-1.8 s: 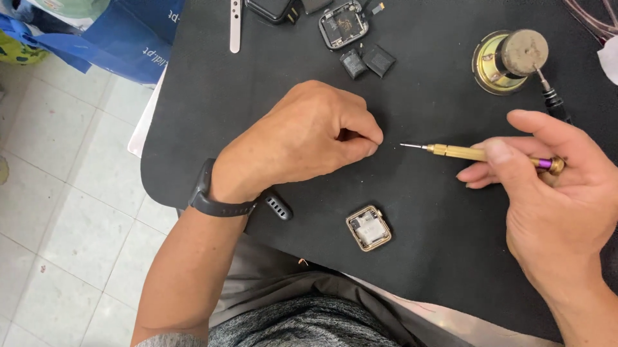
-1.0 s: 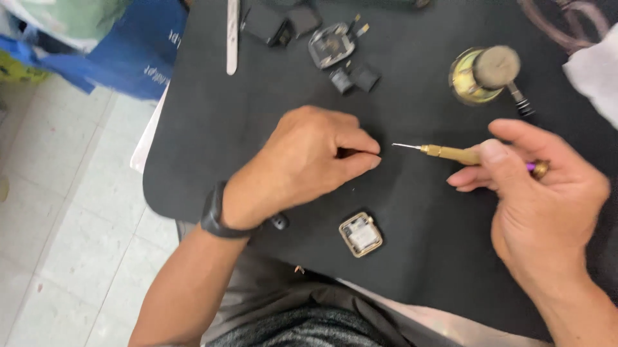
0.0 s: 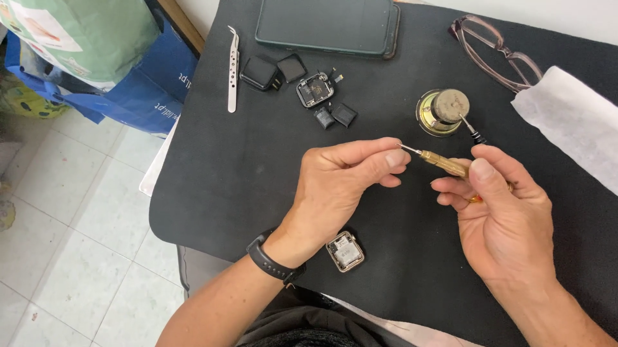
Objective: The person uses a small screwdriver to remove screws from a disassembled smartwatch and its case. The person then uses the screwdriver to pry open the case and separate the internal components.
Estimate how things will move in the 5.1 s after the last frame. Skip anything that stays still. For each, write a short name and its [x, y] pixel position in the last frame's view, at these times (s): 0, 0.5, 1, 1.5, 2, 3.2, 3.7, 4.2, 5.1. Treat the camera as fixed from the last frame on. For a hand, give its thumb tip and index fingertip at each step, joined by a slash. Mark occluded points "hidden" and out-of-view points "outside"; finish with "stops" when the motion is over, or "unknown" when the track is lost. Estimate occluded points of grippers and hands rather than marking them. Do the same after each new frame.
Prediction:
gold precision screwdriver: [454, 169] [454, 168] [455, 168] [454, 168] [456, 170] [501, 201] [501, 202] [501, 201] [494, 201]
left hand: [399, 156]/[403, 144] [394, 153]/[402, 146] [397, 156]/[405, 144] [393, 153]/[402, 143] [390, 153]/[402, 145] [418, 178]/[422, 179] [416, 176]/[424, 173] [417, 175]/[425, 174] [410, 176]/[419, 172]
right hand: [476, 166]/[474, 150] [475, 165]/[475, 149] [474, 168]/[479, 147] [471, 172]/[480, 147] [472, 175]/[486, 147] [518, 191]/[563, 174] [517, 193]/[559, 178] [517, 191]/[560, 174] [490, 188]/[541, 171]

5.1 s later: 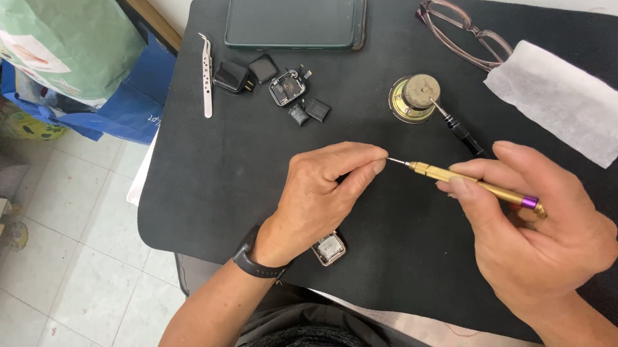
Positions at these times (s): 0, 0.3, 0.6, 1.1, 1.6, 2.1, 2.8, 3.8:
gold precision screwdriver: [463, 181] [462, 176] [464, 176] [470, 167] [467, 164] [464, 174] [429, 210] [382, 238]
gold smartwatch case: [328, 247] [328, 247] [328, 247] [328, 247] [328, 249] [321, 227] [323, 222] [324, 219]
left hand: [380, 163]/[389, 158] [380, 163]/[387, 159] [381, 165]/[388, 157] [357, 178]/[359, 162] [336, 265]/[323, 233] [329, 259]/[322, 205] [329, 243]/[311, 212] [335, 243]/[311, 211]
right hand: [459, 168]/[503, 146] [465, 164]/[504, 139] [468, 165]/[506, 138] [487, 157]/[515, 124] [482, 155]/[491, 126] [480, 165]/[487, 130] [444, 200]/[459, 169] [371, 218]/[383, 210]

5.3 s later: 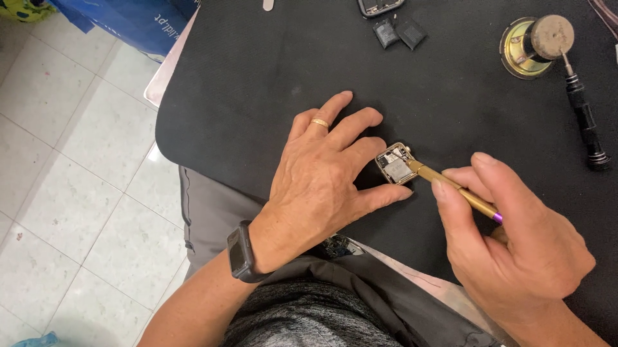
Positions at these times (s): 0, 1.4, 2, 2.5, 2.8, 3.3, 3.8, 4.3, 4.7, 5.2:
gold precision screwdriver: [457, 191] [447, 192] [445, 191] [445, 192] [446, 192] [447, 193] [437, 192] [446, 193] [439, 188] [434, 191]
right hand: [454, 165]/[477, 156] [421, 176]/[460, 160] [436, 178]/[438, 157] [424, 179]/[441, 167] [427, 180]/[441, 160] [434, 178]/[450, 170] [437, 186]/[442, 184] [430, 193]/[431, 192] [423, 191]/[452, 185] [427, 190]/[432, 181]

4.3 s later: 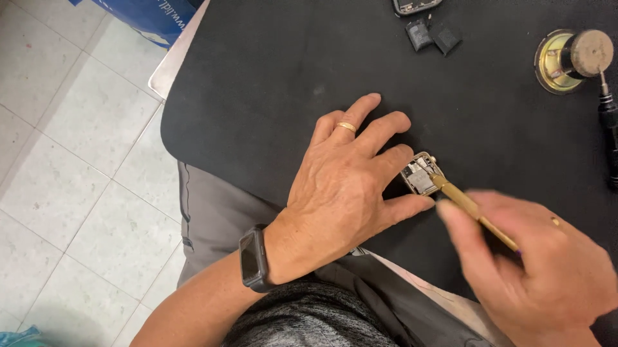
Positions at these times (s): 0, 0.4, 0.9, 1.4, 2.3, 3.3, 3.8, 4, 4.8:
gold precision screwdriver: [471, 208] [469, 205] [458, 206] [474, 207] [458, 203] [478, 208] [539, 197] [537, 186] [529, 166]
right hand: [455, 207]/[454, 206] [449, 206]/[485, 204] [452, 204]/[455, 194] [453, 199]/[470, 177] [466, 191]/[458, 191] [472, 189]/[489, 189] [541, 180]/[605, 162] [566, 175]/[615, 145] [549, 153]/[559, 122]

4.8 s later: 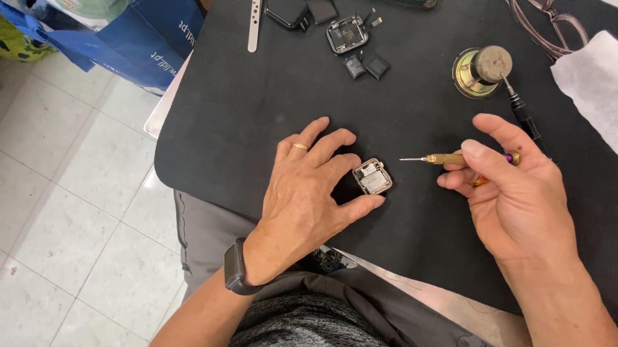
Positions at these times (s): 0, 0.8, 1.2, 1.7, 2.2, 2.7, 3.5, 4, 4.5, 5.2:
gold precision screwdriver: [457, 159] [461, 155] [463, 152] [460, 155] [453, 156] [458, 151] [475, 151] [473, 155] [472, 157] [469, 163]
gold smartwatch case: [372, 177] [378, 182] [378, 178] [372, 177] [340, 107] stops
dark gray smartwatch case with ribbon cables: [347, 35] [347, 35] [347, 35] [347, 35] [349, 33] [352, 107] [347, 175] stops
left hand: [380, 200]/[357, 169] [383, 201]/[359, 174] [384, 198]/[358, 171] [380, 200]/[392, 182] [353, 44]/[346, 28] [344, 127]/[354, 73] [352, 194]/[324, 159] [349, 194]/[323, 159] [344, 192]/[325, 160] [340, 188]/[325, 158]
right hand: [467, 146]/[474, 120] [472, 142]/[479, 118] [471, 140]/[480, 117] [473, 142]/[478, 119] [469, 142]/[470, 117] [476, 141]/[479, 115] [483, 138]/[487, 115] [484, 142]/[486, 115] [483, 143]/[487, 116] [480, 150]/[478, 123]

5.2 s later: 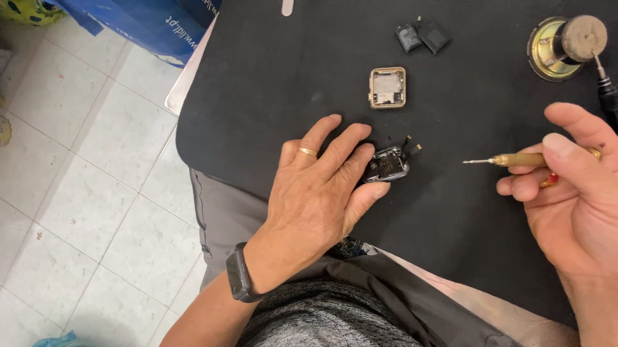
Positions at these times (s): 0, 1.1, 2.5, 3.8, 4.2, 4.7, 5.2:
gold precision screwdriver: [531, 159] [519, 170] [445, 181] [444, 181] [444, 178] [446, 163] [449, 160]
left hand: [387, 184]/[368, 149] [412, 183]/[368, 152] [413, 182]/[366, 153] [410, 183]/[367, 152] stops
right hand: [550, 145]/[549, 113] [546, 171]/[586, 134] [442, 164]/[465, 153] [443, 161]/[458, 157] [435, 160]/[453, 150] [438, 143]/[445, 129] [429, 154]/[453, 122]

